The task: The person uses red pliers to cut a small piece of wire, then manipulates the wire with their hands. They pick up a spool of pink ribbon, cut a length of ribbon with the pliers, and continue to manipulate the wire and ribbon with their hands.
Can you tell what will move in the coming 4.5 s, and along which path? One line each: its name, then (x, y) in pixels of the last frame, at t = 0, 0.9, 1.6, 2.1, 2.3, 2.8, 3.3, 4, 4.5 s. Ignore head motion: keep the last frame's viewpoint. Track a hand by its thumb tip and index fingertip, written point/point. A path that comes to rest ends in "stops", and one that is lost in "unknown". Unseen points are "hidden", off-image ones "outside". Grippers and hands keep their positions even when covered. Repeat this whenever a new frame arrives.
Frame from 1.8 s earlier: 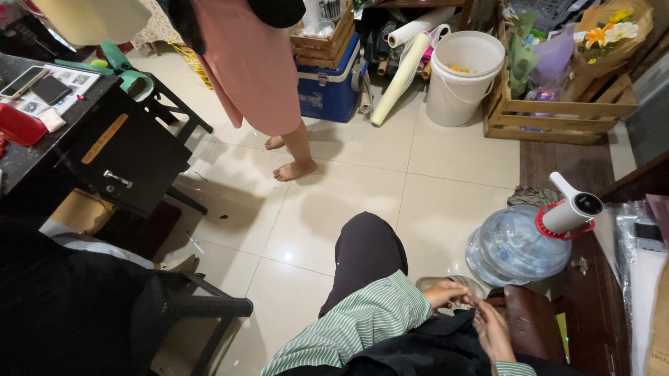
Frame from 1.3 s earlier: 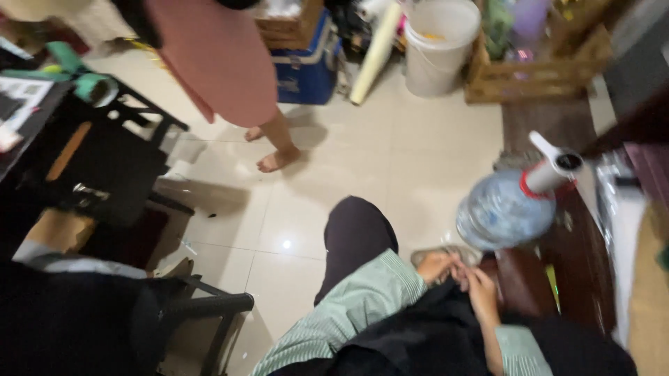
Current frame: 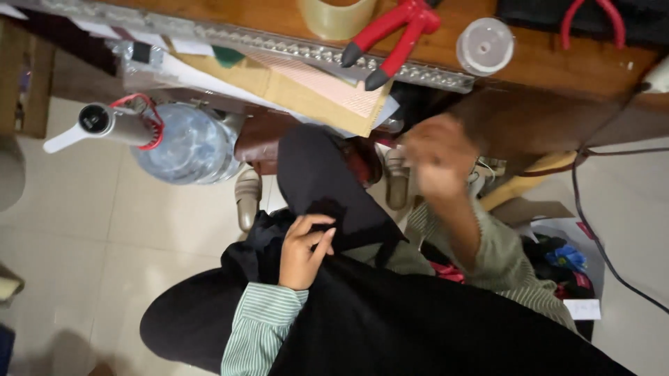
large red-handled cutting pliers: (402, 26) (402, 26) (402, 26) (402, 19) (406, 16) (369, 162) (343, 215) (359, 208) (423, 189)
left hand: (335, 230)/(329, 253) (387, 200)/(391, 183) (432, 111)/(458, 84) (400, 134)/(415, 125) (351, 91)/(396, 94) (388, 212)/(387, 165) (336, 245)/(341, 214) (352, 236)/(353, 194) (417, 202)/(415, 182)
right hand: (407, 131)/(405, 127) (565, 38)/(608, 36) (491, 44)/(487, 33) (390, 92)/(380, 39) (395, 56)/(394, 50) (406, 208)/(406, 213) (339, 205)/(333, 161) (409, 169)/(429, 109) (414, 208)/(407, 198)

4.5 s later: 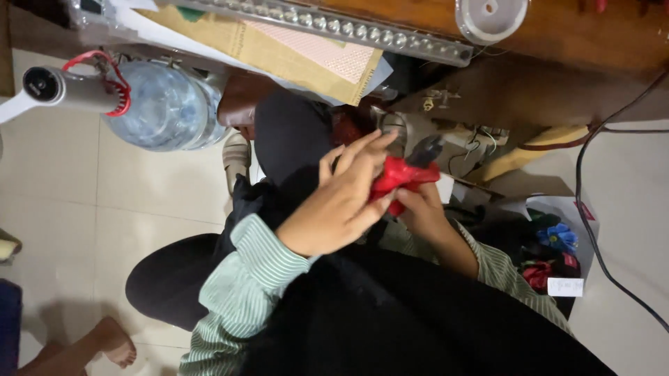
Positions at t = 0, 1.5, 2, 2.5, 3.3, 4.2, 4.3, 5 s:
large red-handled cutting pliers: (405, 174) (435, 136) (433, 138) (432, 142) (435, 142) (438, 143) (441, 141) (444, 139)
small piece of thin wire: hidden (432, 84) (432, 87) (438, 85) (448, 83) (437, 87) (436, 87) (432, 89)
left hand: (390, 199)/(390, 175) (421, 83)/(428, 79) (425, 86)/(427, 86) (436, 79)/(431, 64) (438, 87)/(438, 81) (432, 94)/(432, 90) (429, 93)/(429, 91) (423, 92)/(422, 94)
right hand: (396, 192)/(390, 180) (436, 145)/(435, 147) (436, 144)/(437, 140) (432, 150)/(434, 144) (436, 151)/(435, 139) (438, 152)/(438, 143) (440, 150)/(441, 148) (444, 147)/(442, 138)

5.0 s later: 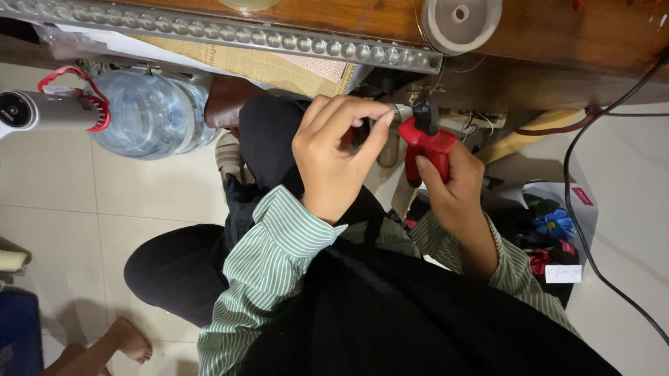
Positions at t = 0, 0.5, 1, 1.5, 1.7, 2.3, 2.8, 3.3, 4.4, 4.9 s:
large red-handled cutting pliers: (426, 143) (423, 147) (424, 145) (430, 129) (430, 133) (433, 137) (438, 137) (433, 136) (435, 135) (447, 120)
small piece of thin wire: (397, 110) (411, 110) (410, 109) (409, 105) (408, 104) (404, 105) (410, 103) (408, 102) hidden hidden
left hand: (389, 113)/(387, 115) (407, 110)/(402, 118) (402, 109)/(400, 119) (392, 107)/(391, 124) (401, 104)/(385, 130) (400, 102)/(385, 128) (405, 116)/(391, 137) (402, 111)/(390, 137) (407, 102)/(407, 106) (396, 93)/(401, 114)
right hand: (423, 157)/(423, 145) (415, 159)/(426, 146) (417, 157)/(426, 148) (424, 143)/(436, 138) (424, 148)/(434, 141) (427, 153)/(436, 145) (437, 153)/(441, 145) (434, 152)/(436, 143) (426, 144)/(442, 143) (438, 129)/(443, 122)

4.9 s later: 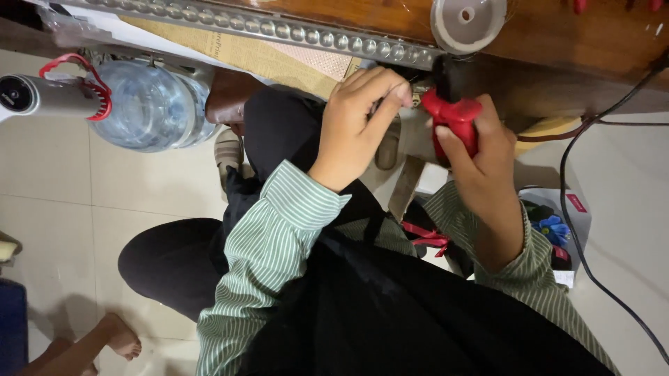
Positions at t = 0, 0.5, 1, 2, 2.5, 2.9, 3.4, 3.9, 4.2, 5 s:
large red-handled cutting pliers: (452, 115) (435, 48) (353, 6) (139, 302) (139, 302) (139, 302) (139, 302) (139, 302) (139, 302) hidden
small piece of thin wire: hidden (341, 130) (275, 160) (143, 314) (164, 323) (147, 330) (132, 358) (125, 368) (138, 363) (150, 353)
left hand: (403, 86)/(406, 109) (331, 109)/(351, 104) (251, 150)/(246, 139) (150, 323)/(144, 304) (188, 330)/(192, 308) (159, 339)/(162, 333) (148, 360)/(153, 345) (122, 363)/(153, 349) (142, 365)/(146, 356) (144, 356)/(144, 354)
right hand: (441, 126)/(446, 119) (427, 69)/(462, 38) (353, 8)/outside (132, 313)/(127, 314) (133, 330)/(145, 327) (140, 332)/(149, 331) (119, 362)/(119, 373) (126, 361)/(128, 366) (130, 363)/(129, 366) (154, 346)/(148, 351)

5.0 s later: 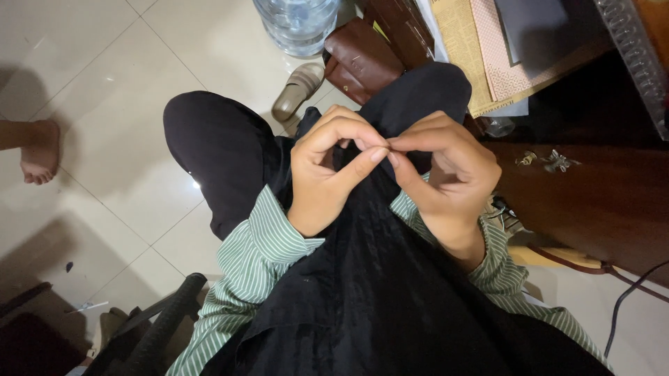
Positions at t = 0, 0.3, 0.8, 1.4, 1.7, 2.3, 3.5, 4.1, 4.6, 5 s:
small piece of thin wire: (388, 147) (388, 147) (380, 136) (364, 117) (371, 123) (374, 126) (372, 127) (366, 122) (360, 126) (369, 120)
left hand: (385, 146)/(381, 145) (385, 146)/(381, 144) (374, 134)/(380, 128) (363, 124)/(365, 109) (369, 124)/(372, 112) (377, 130)/(363, 101) (368, 125)/(369, 124) (362, 120)/(360, 117) (354, 121)/(359, 121) (329, 102)/(351, 129)
right hand: (387, 146)/(395, 144) (389, 149)/(395, 147) (381, 139)/(384, 139) (372, 117)/(365, 120) (368, 120)/(376, 117) (382, 116)/(375, 112) (382, 116)/(380, 119) (374, 114)/(371, 115) (369, 120)/(364, 124) (364, 124)/(367, 129)

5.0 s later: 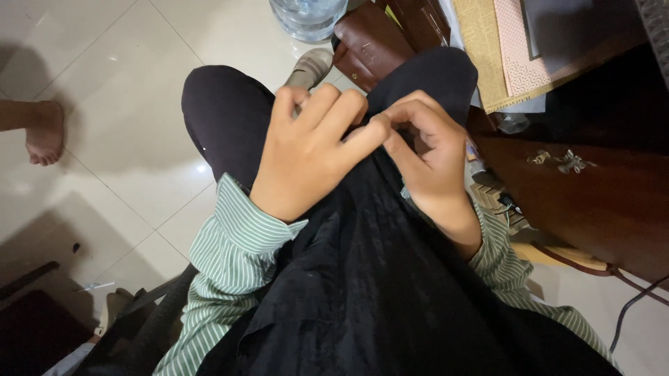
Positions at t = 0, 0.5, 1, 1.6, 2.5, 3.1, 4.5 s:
small piece of thin wire: (385, 119) (379, 125) (378, 127) (380, 132) (372, 129) (366, 127) (364, 128)
left hand: (343, 99)/(365, 129) (373, 129)/(379, 126) (354, 127)/(370, 123) (383, 138)/(379, 124) (376, 142)/(369, 124) (363, 131)/(361, 132) (365, 127)/(363, 126)

